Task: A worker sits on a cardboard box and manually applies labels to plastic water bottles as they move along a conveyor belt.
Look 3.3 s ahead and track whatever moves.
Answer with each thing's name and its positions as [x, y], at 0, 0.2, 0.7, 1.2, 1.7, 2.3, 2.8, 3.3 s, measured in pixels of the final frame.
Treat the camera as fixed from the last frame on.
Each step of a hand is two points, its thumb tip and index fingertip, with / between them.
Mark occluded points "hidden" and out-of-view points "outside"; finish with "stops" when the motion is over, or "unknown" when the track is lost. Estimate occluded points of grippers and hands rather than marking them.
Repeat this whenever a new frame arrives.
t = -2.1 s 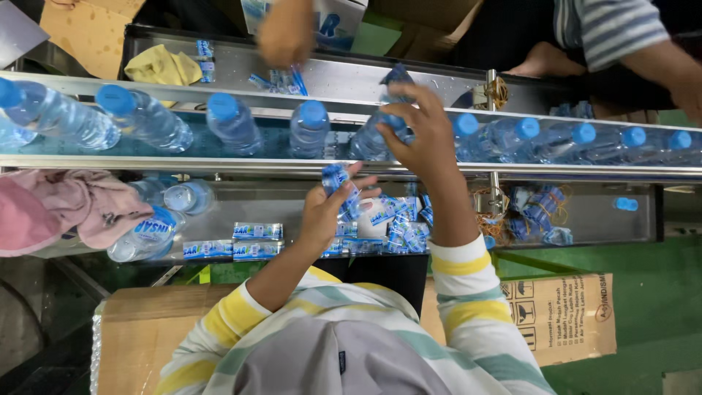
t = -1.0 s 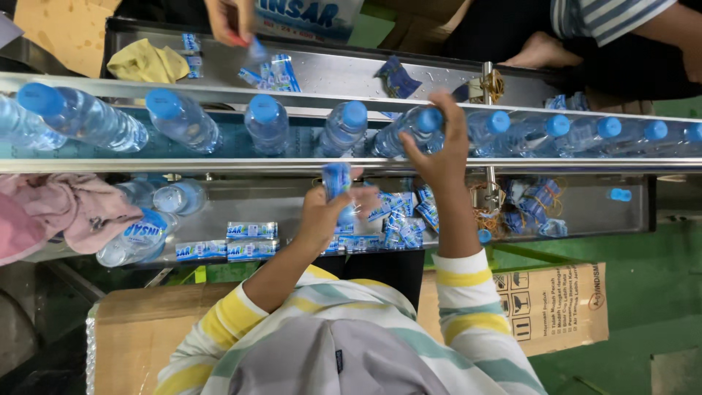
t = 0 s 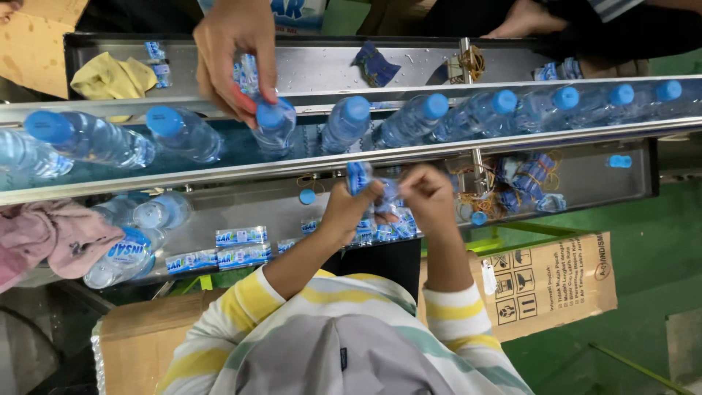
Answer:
bundle of blue bottle labels: [360, 184] [351, 191] [346, 181] [331, 195] [332, 187] [336, 194] [342, 185] [328, 192]
blue sleeve label: [388, 192] [403, 118] hidden hidden hidden hidden hidden hidden
left hand: [386, 181]/[385, 192] [362, 170]/[378, 184] [377, 181]/[377, 178] [338, 173]/[359, 189] [357, 179]/[358, 179] [350, 175]/[364, 190] [362, 178]/[360, 176] [338, 173]/[358, 188]
right hand: [396, 191]/[402, 187] [401, 133]/[408, 135] [400, 136]/[470, 90] [354, 136]/[360, 132] [370, 133]/[423, 81] [390, 125]/[395, 124] [390, 149]/[451, 114] [342, 122]/[347, 121]

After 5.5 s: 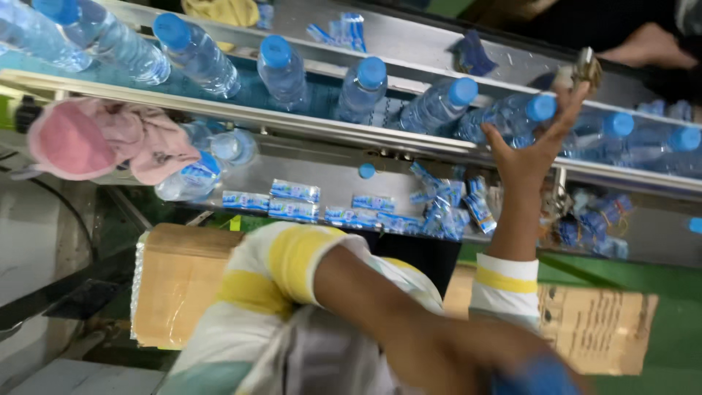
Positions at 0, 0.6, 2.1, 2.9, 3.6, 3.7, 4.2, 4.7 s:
bundle of blue bottle labels: hidden [397, 173] [427, 184] [435, 188] [433, 178] [436, 180] [437, 174] [444, 180]
blue sleeve label: hidden hidden hidden hidden hidden hidden [482, 186] [560, 132]
right hand: [486, 122]/[585, 93] [435, 192]/[443, 186] [543, 140]/[634, 116] [526, 118]/[541, 117] [494, 179]/[535, 171] [469, 198]/[477, 195] [497, 183]/[500, 180] [556, 136]/[555, 130]

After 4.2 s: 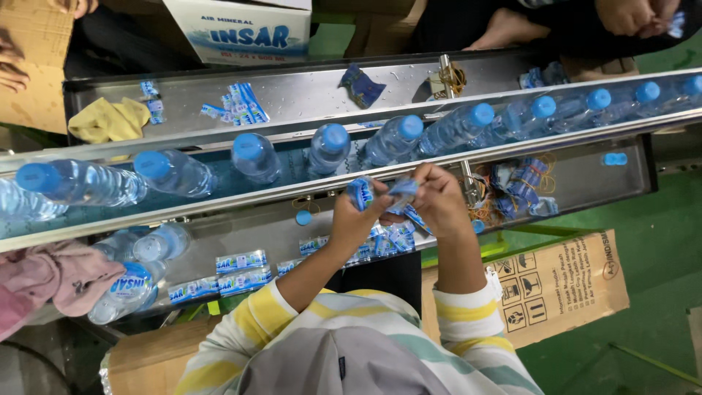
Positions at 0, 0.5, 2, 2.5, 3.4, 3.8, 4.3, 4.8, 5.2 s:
bundle of blue bottle labels: [361, 195] [369, 199] [408, 188] [407, 196] [413, 193] [413, 193] [400, 209] [413, 202] [416, 196]
blue sleeve label: [401, 193] [447, 125] hidden hidden hidden hidden hidden hidden hidden
blue sleeve label: hidden hidden hidden hidden hidden [456, 179] [485, 118] hidden hidden
left hand: [391, 194]/[387, 188] [392, 186]/[392, 190] [434, 185]/[433, 186] [429, 180]/[433, 201] [442, 189]/[436, 197] [436, 182]/[434, 199] [417, 189]/[423, 209] [433, 203]/[439, 195] [457, 189]/[441, 197]
right hand: [411, 187]/[414, 183] [447, 129]/[442, 126] [546, 120]/[627, 108] [477, 160]/[479, 159] [494, 137]/[564, 106] [471, 171]/[475, 176] [476, 122]/[476, 119] [483, 133]/[544, 101] [464, 196]/[468, 196]

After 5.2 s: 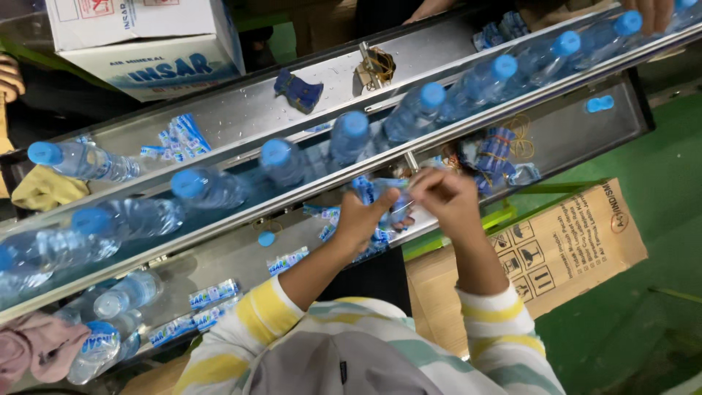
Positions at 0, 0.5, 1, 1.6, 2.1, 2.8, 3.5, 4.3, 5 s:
bundle of blue bottle labels: [366, 200] [353, 205] [357, 200] [344, 225] [352, 210] [333, 226] [344, 207] [339, 221] [364, 218]
blue sleeve label: [396, 197] [409, 111] hidden hidden hidden hidden hidden hidden hidden
blue sleeve label: hidden hidden [390, 201] [381, 114] hidden hidden hidden hidden hidden
left hand: [405, 186]/[395, 195] [378, 200]/[383, 193] [400, 196]/[386, 195] [354, 209]/[369, 212] [369, 195]/[369, 199] [344, 212]/[360, 214] [363, 192]/[358, 199] [349, 197]/[367, 209] [376, 208]/[385, 202]
right hand: [409, 194]/[416, 192] [389, 116]/[402, 92] [389, 195]/[398, 189] [372, 118]/[372, 113] [407, 121]/[456, 61] [357, 126]/[359, 125] [407, 127]/[466, 70] [356, 128]/[360, 131] [412, 118]/[474, 50]

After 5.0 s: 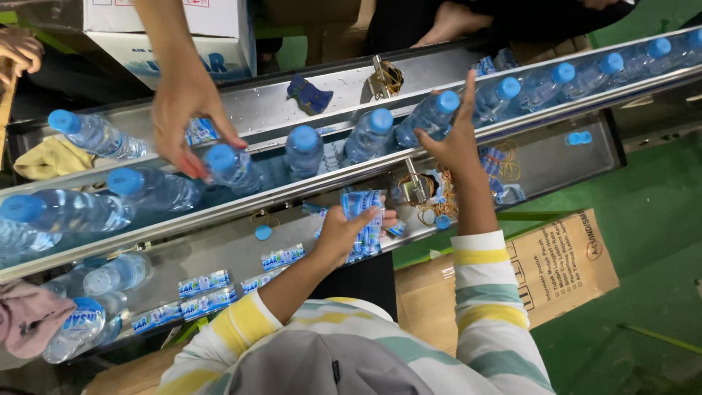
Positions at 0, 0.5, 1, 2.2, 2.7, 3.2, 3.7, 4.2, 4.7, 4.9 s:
bundle of blue bottle labels: [364, 217] [353, 204] [355, 213] [360, 200] [347, 213] [354, 213] [364, 216] [352, 208] [350, 218] [347, 220]
blue sleeve label: hidden [387, 192] [412, 122] hidden hidden hidden hidden hidden hidden hidden
blue sleeve label: hidden hidden hidden hidden [360, 127] [424, 107] [456, 106] hidden hidden hidden
blue sleeve label: hidden hidden hidden hidden hidden hidden hidden hidden [398, 166] [385, 117]
left hand: [378, 209]/[385, 205] [380, 186]/[379, 205] [376, 190]/[382, 208] [387, 194]/[380, 201] [366, 193]/[375, 208] [373, 194]/[380, 209] [380, 204]/[387, 215] [369, 194]/[371, 184] [358, 192]/[380, 203] [358, 216]/[374, 204]
right hand: [416, 131]/[478, 74] [401, 188]/[404, 180] [407, 126]/[402, 124] [406, 193]/[421, 174] [367, 144]/[370, 143] [443, 114]/[440, 112] [442, 107]/[459, 85] [466, 109]/[534, 89] [407, 165]/[409, 163] [380, 127]/[386, 128]

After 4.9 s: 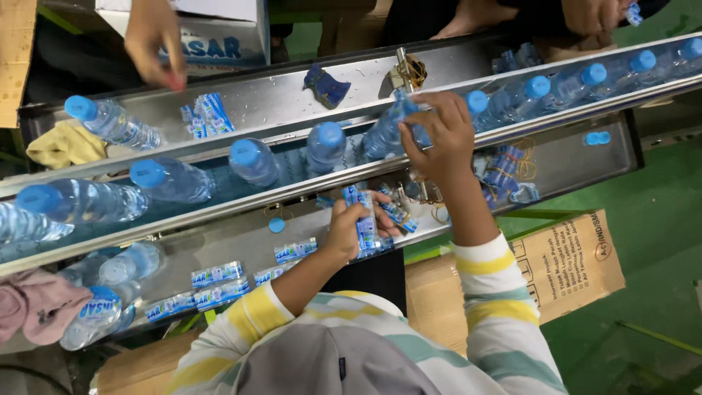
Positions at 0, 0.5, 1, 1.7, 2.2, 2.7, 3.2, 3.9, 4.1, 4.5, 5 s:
bundle of blue bottle labels: [361, 215] [361, 206] [353, 209] [358, 213] [347, 216] [338, 210] [343, 208] [345, 233] [346, 230] [343, 213] [348, 249]
blue sleeve label: hidden hidden hidden hidden [388, 182] [401, 123] hidden hidden hidden hidden hidden
blue sleeve label: hidden hidden hidden hidden hidden hidden hidden hidden hidden [370, 209] [407, 112]
left hand: [373, 211]/[389, 199] [381, 197]/[374, 203] [381, 201]/[374, 217] [374, 204]/[380, 205] [358, 188]/[370, 211] [367, 201]/[371, 198] [369, 199]/[356, 209] [354, 236]/[367, 214] [360, 223]/[372, 214] [365, 203]/[363, 220] [358, 244]/[373, 231]
right hand: [401, 122]/[408, 123] [411, 180]/[440, 156] [378, 211]/[385, 205] [405, 133]/[457, 73] [392, 175]/[399, 174] [375, 138]/[410, 88] [380, 200]/[403, 181] [363, 134]/[370, 118] [370, 142]/[408, 91] [387, 204]/[387, 208] [398, 120]/[405, 108]

